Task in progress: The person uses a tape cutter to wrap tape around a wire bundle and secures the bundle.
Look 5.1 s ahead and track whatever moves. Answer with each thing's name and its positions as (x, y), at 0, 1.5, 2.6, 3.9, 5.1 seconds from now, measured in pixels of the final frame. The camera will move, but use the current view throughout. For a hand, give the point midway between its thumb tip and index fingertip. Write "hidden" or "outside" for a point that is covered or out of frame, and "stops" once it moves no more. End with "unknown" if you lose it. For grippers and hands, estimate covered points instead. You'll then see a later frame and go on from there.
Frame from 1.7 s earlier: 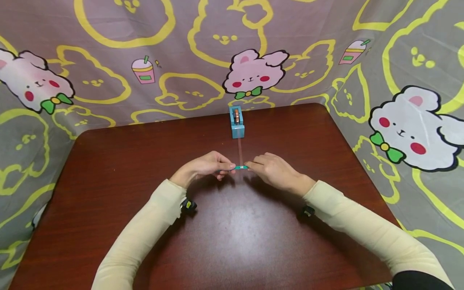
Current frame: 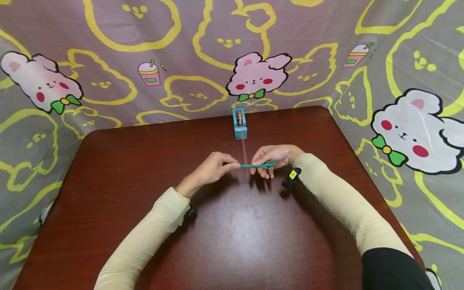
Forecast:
teal wire bundle: (257, 166) (235, 167) (253, 162) (257, 163) (235, 157)
left hand: (240, 167) (238, 166) (240, 166) (239, 163) (235, 149)
right hand: (253, 170) (251, 167) (250, 157) (251, 166) (252, 158)

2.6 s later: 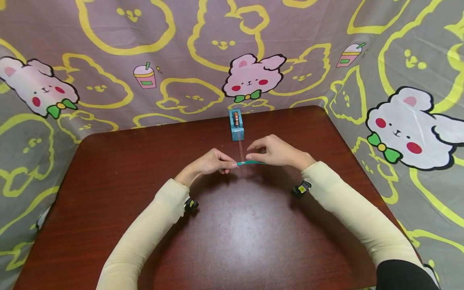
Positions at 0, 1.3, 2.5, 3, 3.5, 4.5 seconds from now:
teal wire bundle: (250, 163) (253, 163) (232, 158) (234, 159) (247, 153) (252, 152)
left hand: (237, 166) (236, 164) (232, 150) (236, 158) (234, 155) (234, 153)

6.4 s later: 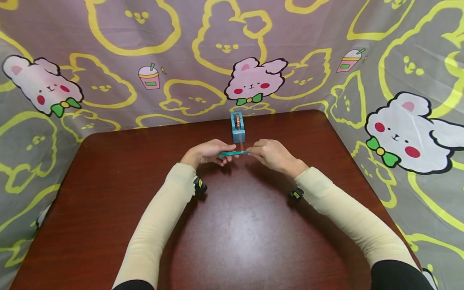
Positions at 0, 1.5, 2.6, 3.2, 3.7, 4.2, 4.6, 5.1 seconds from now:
teal wire bundle: (233, 153) (249, 148) (249, 148) (234, 148) (237, 148) (246, 144) stops
left hand: (236, 152) (235, 149) (236, 149) (232, 141) (236, 148) (235, 146) stops
right hand: (247, 154) (249, 139) (250, 150) (251, 148) (252, 149) (248, 146) (248, 128) (245, 141)

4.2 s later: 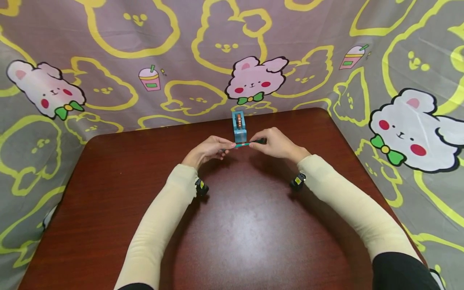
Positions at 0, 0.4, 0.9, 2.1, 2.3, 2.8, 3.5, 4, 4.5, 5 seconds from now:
teal wire bundle: (247, 143) (250, 144) (249, 145) (234, 144) (235, 145) (237, 145) (250, 139) (249, 142) (249, 141) (236, 140)
left hand: (236, 146) (235, 145) (234, 144) (230, 137) (233, 140) (235, 143) (234, 139) (232, 141) (232, 141) (229, 134)
right hand: (250, 145) (249, 128) (246, 140) (248, 144) (249, 144) (250, 144) (248, 127) (249, 138) (250, 143) (252, 141)

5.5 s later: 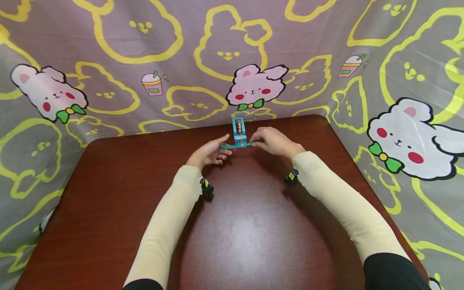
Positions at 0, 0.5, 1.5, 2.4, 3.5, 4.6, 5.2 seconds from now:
teal wire bundle: (236, 146) (238, 145) (248, 142) (234, 141) stops
right hand: (251, 145) (252, 145) (247, 140) (248, 141) (244, 141) (240, 141) (240, 141)

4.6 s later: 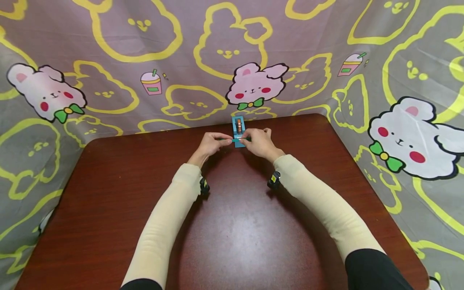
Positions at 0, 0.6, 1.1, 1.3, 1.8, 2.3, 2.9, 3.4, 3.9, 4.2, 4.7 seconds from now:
teal wire bundle: (236, 140) (236, 142) (237, 140) (237, 141) (238, 141) (238, 142) (234, 150) (235, 147) (236, 147) (237, 149) (242, 147)
left hand: (231, 139) (232, 141) (233, 139) (235, 135) (237, 134) (237, 134) (238, 133) (234, 138) (231, 149) stops
right hand: (240, 140) (240, 141) (240, 142) (240, 142) (241, 143) (242, 144) (241, 150) (243, 147) (241, 145) (241, 150) (242, 144)

